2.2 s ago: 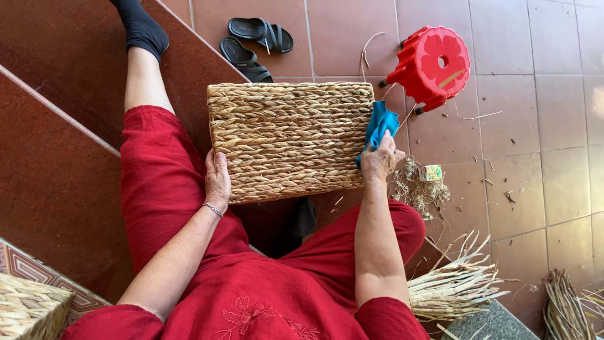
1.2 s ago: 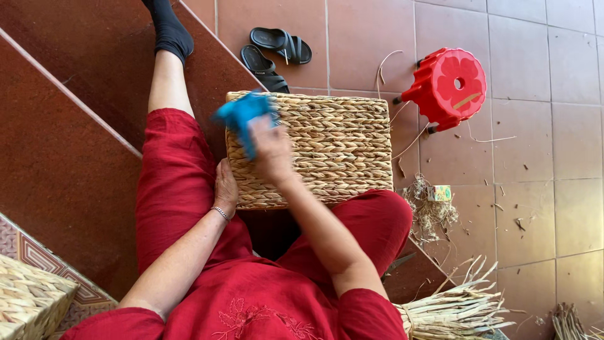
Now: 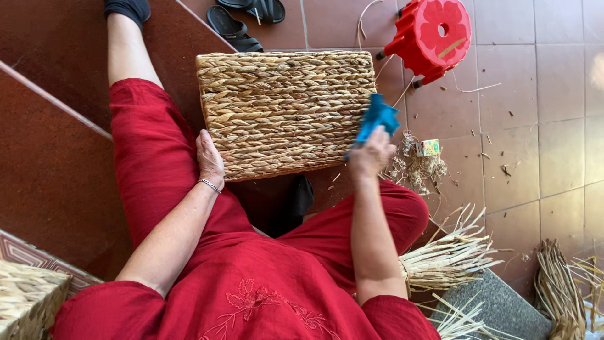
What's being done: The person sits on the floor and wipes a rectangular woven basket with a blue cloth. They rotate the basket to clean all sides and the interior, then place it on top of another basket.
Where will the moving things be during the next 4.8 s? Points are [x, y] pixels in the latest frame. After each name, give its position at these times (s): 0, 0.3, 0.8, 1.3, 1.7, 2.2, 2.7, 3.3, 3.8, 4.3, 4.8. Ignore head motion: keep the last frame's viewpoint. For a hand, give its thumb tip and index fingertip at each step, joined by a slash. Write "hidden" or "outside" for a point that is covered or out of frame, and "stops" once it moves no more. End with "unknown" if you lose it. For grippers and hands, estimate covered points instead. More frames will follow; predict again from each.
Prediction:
blue cloth: [377, 121] [229, 158] [315, 104] [371, 71] [193, 110] [334, 96] [345, 111] [382, 91] [397, 99] [331, 89] [399, 82]
rectangular woven basket: [288, 114] [288, 110] [288, 115] [292, 109] [296, 108] [292, 111] [288, 115] [285, 118] [284, 90] [291, 113] [291, 114]
left hand: [201, 126]/[209, 126] [198, 126]/[207, 126] [199, 126]/[208, 126] [203, 124]/[210, 123] [211, 125]/[211, 120] [202, 126]/[211, 124] [203, 125]/[218, 125] [218, 88]/[203, 71] [187, 109]/[175, 83] [205, 139]/[188, 113] [207, 135]/[197, 113]
right hand: [360, 138]/[373, 120] [258, 181]/[245, 157] [312, 132]/[318, 105] [357, 88]/[380, 70] [235, 136]/[215, 101] [328, 123]/[339, 100] [353, 144]/[357, 111] [377, 87]/[380, 80] [394, 100]/[391, 97] [329, 115]/[341, 96] [383, 101]/[401, 85]

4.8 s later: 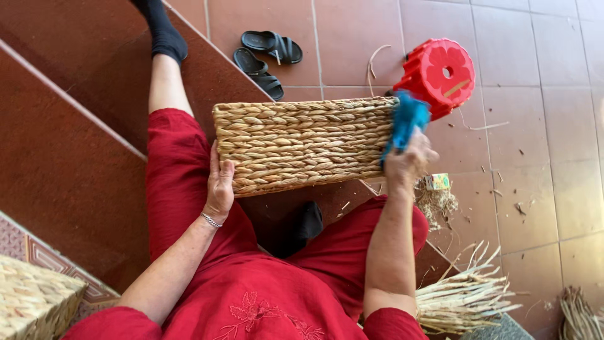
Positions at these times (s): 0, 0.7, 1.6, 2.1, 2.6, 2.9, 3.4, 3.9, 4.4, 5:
blue cloth: [407, 121] [376, 105] [418, 133] [309, 158] [233, 164] [379, 124] [215, 133] [412, 132] [287, 209] [335, 172]
rectangular woven basket: [304, 145] [298, 121] [312, 140] [303, 149] [310, 143] [308, 144] [314, 143] [309, 146] [312, 144] [308, 75]
left hand: [226, 161]/[218, 141] [236, 140]/[224, 120] [232, 161]/[227, 144] [217, 168]/[217, 152] [231, 166]/[229, 150] [230, 162]/[225, 145] [223, 163]/[221, 146] [234, 159]/[218, 138] [271, 106]/[251, 112] [213, 97]/[215, 116]
right hand: [391, 138]/[408, 123] [367, 132]/[376, 105] [402, 148]/[419, 136] [333, 189]/[335, 168] [270, 190]/[266, 164] [374, 149]/[387, 130] [250, 164]/[241, 135] [399, 153]/[416, 134] [308, 230]/[301, 207] [330, 169]/[332, 151]

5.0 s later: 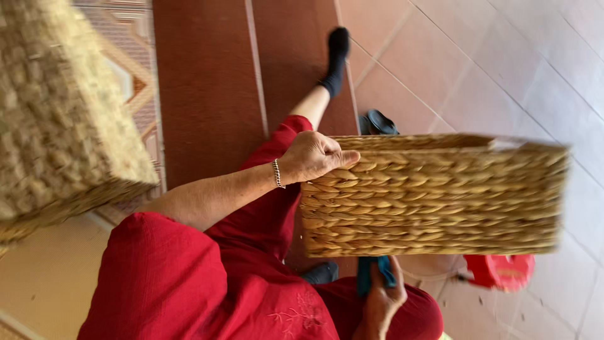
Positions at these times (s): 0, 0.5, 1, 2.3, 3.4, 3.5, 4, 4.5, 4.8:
blue cloth: [375, 272] [306, 185] [159, 160] [232, 108] [294, 94] [298, 87] [337, 15] outside outside
rectangular woven basket: [432, 196] [211, 82] outside [93, 79] [176, 40] [178, 41] [139, 9] [145, 3] [139, 13]
large rectangular woven basket: [61, 118] [61, 118] [61, 118] [156, 168] hidden hidden hidden hidden hidden
left hand: [354, 158]/[338, 167] outside/[61, 96] outside [82, 191]/[83, 178] [22, 112]/[37, 104] [43, 137]/[75, 148] outside [82, 97]/outside [83, 96]/outside
right hand: [372, 266]/[384, 254] [314, 178]/[314, 158] [193, 165]/[173, 110] [252, 112]/[257, 76] [309, 90]/[313, 82] [313, 82]/[315, 75] [347, 36]/[381, 17] [129, 41]/outside [203, 33]/outside

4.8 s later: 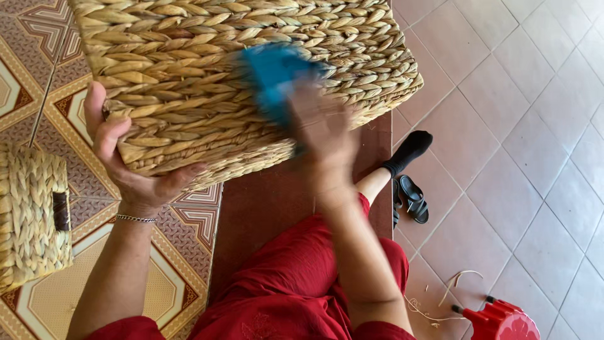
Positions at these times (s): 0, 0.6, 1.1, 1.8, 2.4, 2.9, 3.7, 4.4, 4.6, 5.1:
blue cloth: [277, 80] [155, 159] [339, 131] [395, 128] [378, 145] [275, 206] [275, 206] [275, 206] [271, 188] [434, 112]
rectangular woven basket: [245, 85] [244, 71] [238, 90] [224, 102] [223, 117] [229, 120] [231, 123] [227, 121] [241, 110] [270, 66]
left hand: [205, 167]/[127, 122] [193, 153]/[113, 120] [192, 160]/[110, 115] [171, 181]/[87, 128] [150, 198]/[127, 161] [150, 200]/[125, 161] [146, 199]/[126, 167] [156, 191]/[133, 155] [168, 178]/[143, 151] [205, 164]/[132, 120]
right hand: [310, 126]/[293, 96] [197, 184]/[172, 175] [318, 137]/[345, 129] [385, 131]/[403, 117] [374, 150]/[385, 130] [307, 190]/[313, 177] [398, 147]/[396, 151] [284, 197]/[304, 174] [261, 219]/[269, 184] [406, 140]/[442, 121]

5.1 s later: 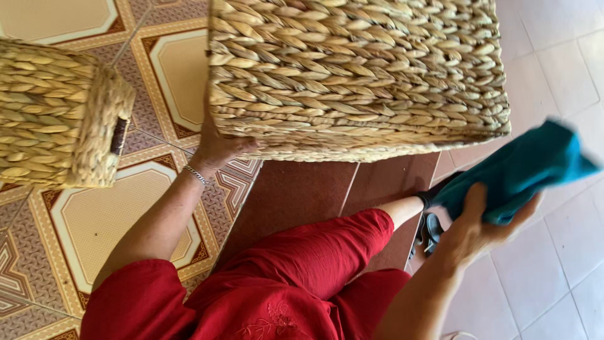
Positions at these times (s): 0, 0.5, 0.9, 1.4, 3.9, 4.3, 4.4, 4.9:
blue cloth: [519, 170] [210, 77] [473, 75] [465, 82] [414, 231] [470, 310] outside [446, 326]
rectangular woven basket: [357, 71] [368, 60] [354, 55] [346, 158] stops
small woven basket with handle slots: [59, 113] [59, 113] [59, 113] [16, 113] hidden [498, 251] [491, 277] [389, 263]
left hand: [260, 144]/[209, 82] [257, 131]/[233, 83] [255, 136]/[218, 70] [167, 141]/[129, 118] unknown
right hand: [470, 187]/[518, 180] [263, 124]/[235, 95] [467, 126]/[476, 100] [462, 130]/[477, 105] [422, 231]/[416, 219] [475, 322]/[475, 302] outside [403, 314]/[431, 321]

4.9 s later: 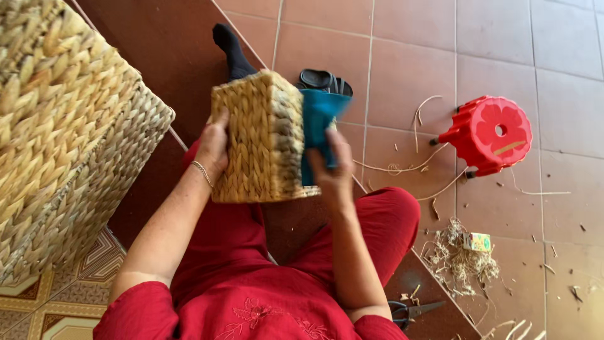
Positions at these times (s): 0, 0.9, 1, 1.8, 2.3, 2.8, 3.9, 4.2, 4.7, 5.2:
blue cloth: [321, 123] [319, 124] [336, 132] [325, 129] [331, 126] [339, 119] [279, 112] [334, 114] [266, 113] [277, 125]
rectangular woven basket: [52, 132] [52, 132] [52, 132] [52, 132] outside outside hidden hidden hidden hidden
large rectangular woven basket: [118, 165] [118, 165] [118, 165] [118, 165] [40, 211] outside hidden hidden hidden hidden
small woven basket with handle slots: [264, 137] [257, 143] [260, 141] [259, 132] [264, 137] [271, 131] [241, 122] [256, 129] [266, 137] [266, 131]
left hand: [218, 102]/[237, 108] [202, 126]/[219, 146] [207, 123]/[219, 149] [200, 99]/[200, 103] [177, 89]/[168, 81] [33, 146]/[18, 143] [220, 139]/[212, 129] [229, 146]/[208, 130] [228, 153]/[206, 136] [228, 144]/[211, 131]
right hand: [311, 152]/[327, 130] [315, 145]/[318, 122] [325, 147]/[332, 127] [318, 149]/[326, 133] [326, 145]/[335, 131] [334, 137]/[344, 124] [290, 144]/[291, 125] [326, 128]/[331, 112] [290, 149]/[286, 126] [286, 160]/[288, 140]

